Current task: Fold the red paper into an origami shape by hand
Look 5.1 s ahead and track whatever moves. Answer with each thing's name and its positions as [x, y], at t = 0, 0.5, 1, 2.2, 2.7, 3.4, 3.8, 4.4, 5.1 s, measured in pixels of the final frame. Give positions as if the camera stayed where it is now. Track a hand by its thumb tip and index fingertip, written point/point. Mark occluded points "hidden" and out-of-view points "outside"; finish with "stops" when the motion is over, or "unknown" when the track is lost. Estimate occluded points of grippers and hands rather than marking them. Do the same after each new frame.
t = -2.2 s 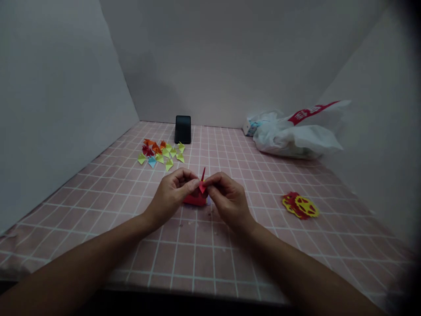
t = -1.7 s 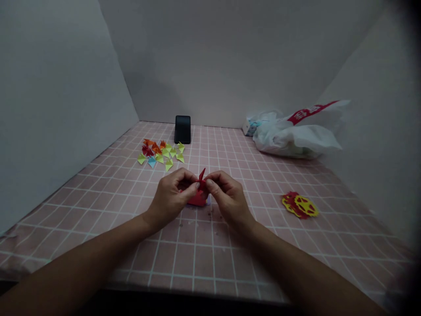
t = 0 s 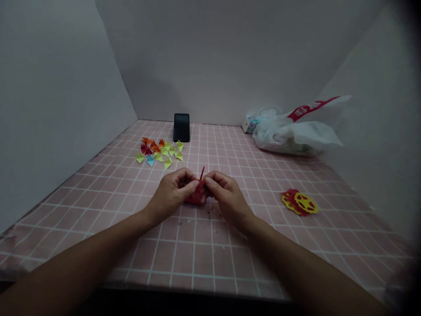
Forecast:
right hand: [203, 178]/[203, 186] [198, 184]/[200, 188] [201, 181]/[201, 188] [203, 179]/[202, 183] [200, 185]/[203, 190] [201, 184]/[205, 181] [202, 187]/[204, 185] [203, 185]/[201, 188] [202, 180]/[203, 186]

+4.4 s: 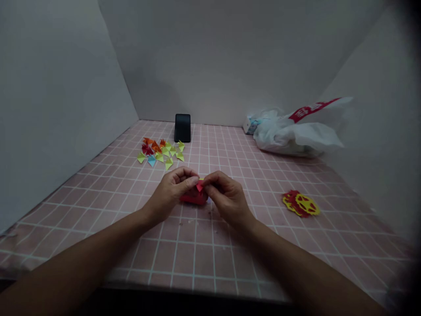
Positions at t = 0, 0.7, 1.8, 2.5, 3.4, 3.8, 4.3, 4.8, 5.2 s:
small folded red origami paper: [200, 185] [200, 185] [200, 184] [202, 182] [200, 184] [203, 184] [199, 187] [206, 179] [204, 178]
left hand: [201, 180]/[198, 179] [202, 179]/[199, 185] [199, 179]/[198, 185] [198, 181]/[197, 182] [198, 182]/[197, 183] [200, 183]/[203, 186] [202, 184]/[195, 188] [203, 186]/[203, 181] [199, 184]/[199, 181]
right hand: [204, 185]/[202, 188] [203, 181]/[204, 187] [202, 186]/[204, 186] [206, 179]/[205, 186] [200, 183]/[202, 184] [202, 181]/[206, 188] [199, 186]/[202, 189] [207, 176]/[210, 179] [205, 179]/[209, 178]

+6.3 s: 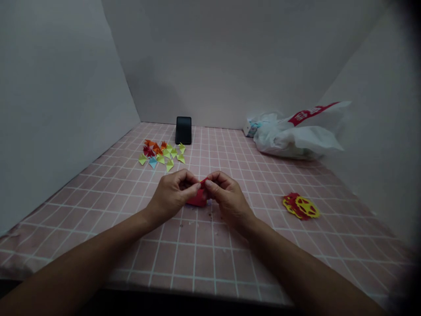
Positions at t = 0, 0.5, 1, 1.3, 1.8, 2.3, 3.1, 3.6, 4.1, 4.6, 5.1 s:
small folded red origami paper: [203, 183] [204, 187] [204, 187] [204, 187] [203, 186] [205, 186] [187, 292] outside hidden hidden hidden
left hand: [198, 185]/[197, 188] [200, 189]/[197, 191] [205, 190]/[204, 183] [208, 191]/[200, 199] [209, 195]/[202, 201] [211, 187]/[202, 194] [186, 284]/[183, 288] outside unknown
right hand: [205, 181]/[207, 184] [206, 180]/[209, 188] [205, 182]/[210, 190] [204, 180]/[209, 193] [201, 181]/[208, 200] [202, 179]/[211, 191] [184, 290]/[195, 296] outside unknown

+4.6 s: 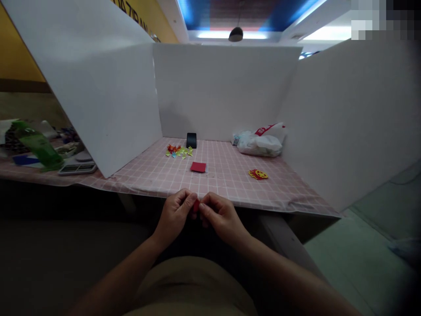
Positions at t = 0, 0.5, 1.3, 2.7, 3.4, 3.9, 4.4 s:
small folded red origami paper: [196, 205] [197, 197] hidden hidden [188, 198] stops
left hand: [198, 194]/[196, 207] [198, 197]/[198, 205] [203, 197]/[202, 201] [192, 195]/[191, 205] [189, 195]/[191, 197] [190, 198]/[191, 199] [188, 199]/[189, 196]
right hand: [198, 205]/[202, 212] [197, 200]/[199, 209] [196, 193]/[202, 200] [188, 203]/[192, 213] [190, 196]/[191, 207] [189, 196]/[190, 206] [188, 201]/[190, 204]

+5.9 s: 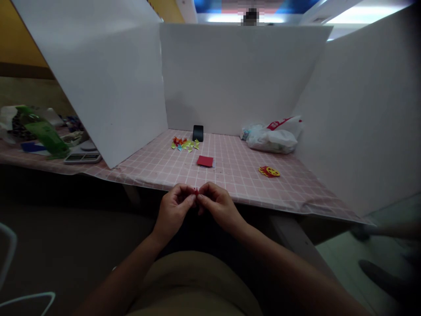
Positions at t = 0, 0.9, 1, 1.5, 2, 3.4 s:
small folded red origami paper: [196, 192] [198, 194] [198, 194] [197, 200] [196, 202] [198, 194]

